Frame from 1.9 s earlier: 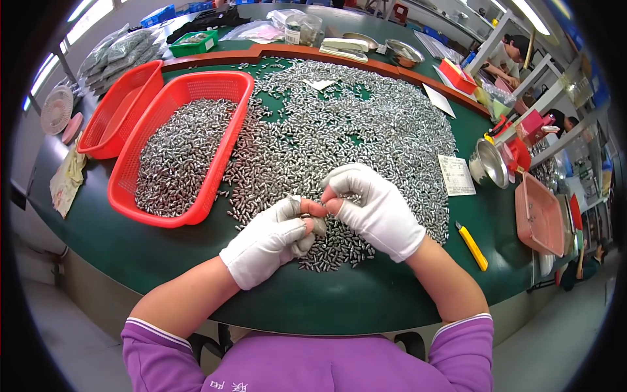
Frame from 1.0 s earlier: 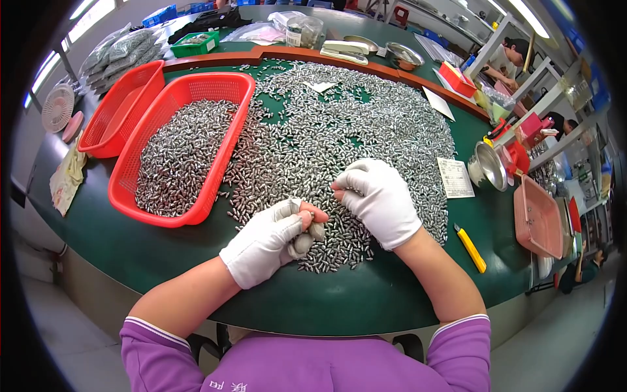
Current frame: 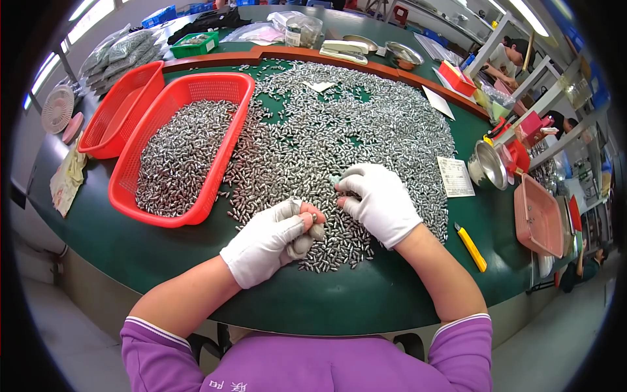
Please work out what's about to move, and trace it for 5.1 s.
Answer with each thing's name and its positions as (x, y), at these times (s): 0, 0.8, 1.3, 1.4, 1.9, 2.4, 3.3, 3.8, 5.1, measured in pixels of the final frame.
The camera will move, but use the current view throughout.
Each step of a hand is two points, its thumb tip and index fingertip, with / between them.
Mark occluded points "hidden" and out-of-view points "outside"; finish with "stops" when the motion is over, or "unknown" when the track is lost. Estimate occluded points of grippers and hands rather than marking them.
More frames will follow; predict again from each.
right hand: (340, 199)/(340, 188) (324, 227)/(327, 211) (345, 200)/(347, 194) (345, 197)/(347, 191) (322, 226)/(322, 215) (318, 226)/(313, 208) (342, 194)/(340, 189) (328, 207)/(324, 192) (335, 205)/(332, 184)

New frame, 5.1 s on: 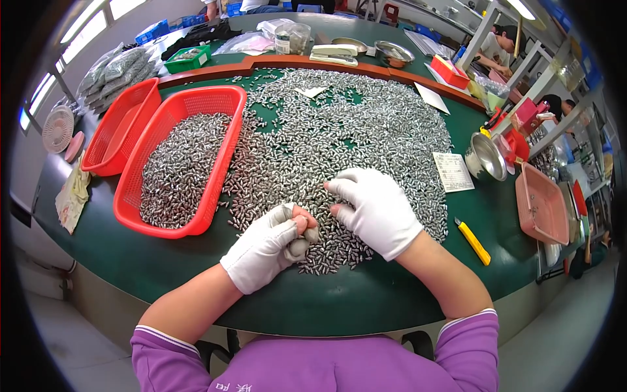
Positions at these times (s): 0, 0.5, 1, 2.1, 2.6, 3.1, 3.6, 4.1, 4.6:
left hand: (305, 219)/(308, 222) (300, 215)/(310, 224) (300, 217)/(307, 228) (293, 212)/(302, 217) (299, 215)/(307, 217) stops
right hand: (333, 208)/(329, 188) (341, 203)/(343, 197) unknown

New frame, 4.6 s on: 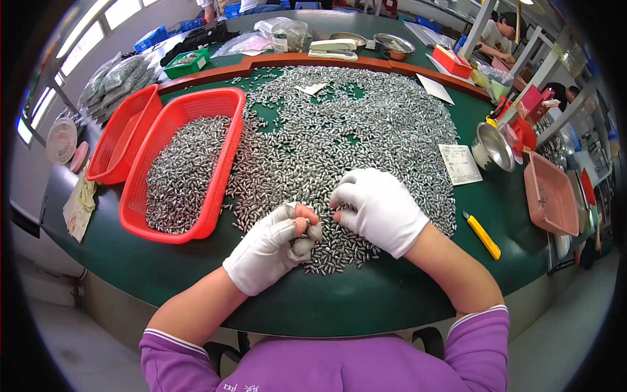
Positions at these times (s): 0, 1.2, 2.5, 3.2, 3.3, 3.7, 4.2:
left hand: (301, 220)/(312, 219) (295, 217)/(306, 210) (306, 219)/(311, 221) (312, 226)/(315, 219) (314, 226)/(316, 219) (308, 219)/(313, 222) (303, 215)/(314, 221)
right hand: (338, 214)/(341, 205) (331, 214)/(331, 207) (355, 205)/(360, 199) (329, 218)/(337, 214) (324, 223)/(334, 218) (355, 203)/(357, 194) (366, 200)/(370, 196)

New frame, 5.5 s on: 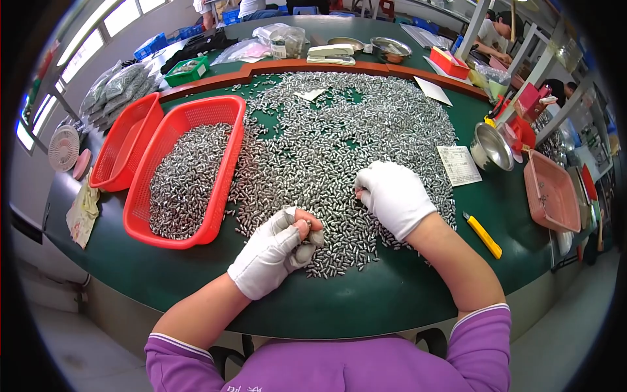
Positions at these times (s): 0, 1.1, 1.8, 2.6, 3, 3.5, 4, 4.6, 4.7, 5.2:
small silver metal part: hidden hidden hidden hidden hidden (316, 230) (312, 225) (299, 214) stops
left hand: (304, 222)/(312, 226) (304, 230)/(311, 221) (306, 224)/(313, 227) (306, 229)/(313, 223) (309, 232)/(314, 222) (310, 231)/(313, 224) (304, 225)/(315, 226) (292, 213)/(306, 212) stops
right hand: (360, 196)/(365, 192) (348, 192)/(349, 188) (347, 209)/(349, 200) (354, 194)/(358, 190) (327, 223)/(329, 215) (321, 229)/(318, 219) (347, 201)/(351, 196) (334, 221)/(323, 218) (340, 225)/(329, 221) (338, 219)/(318, 211)

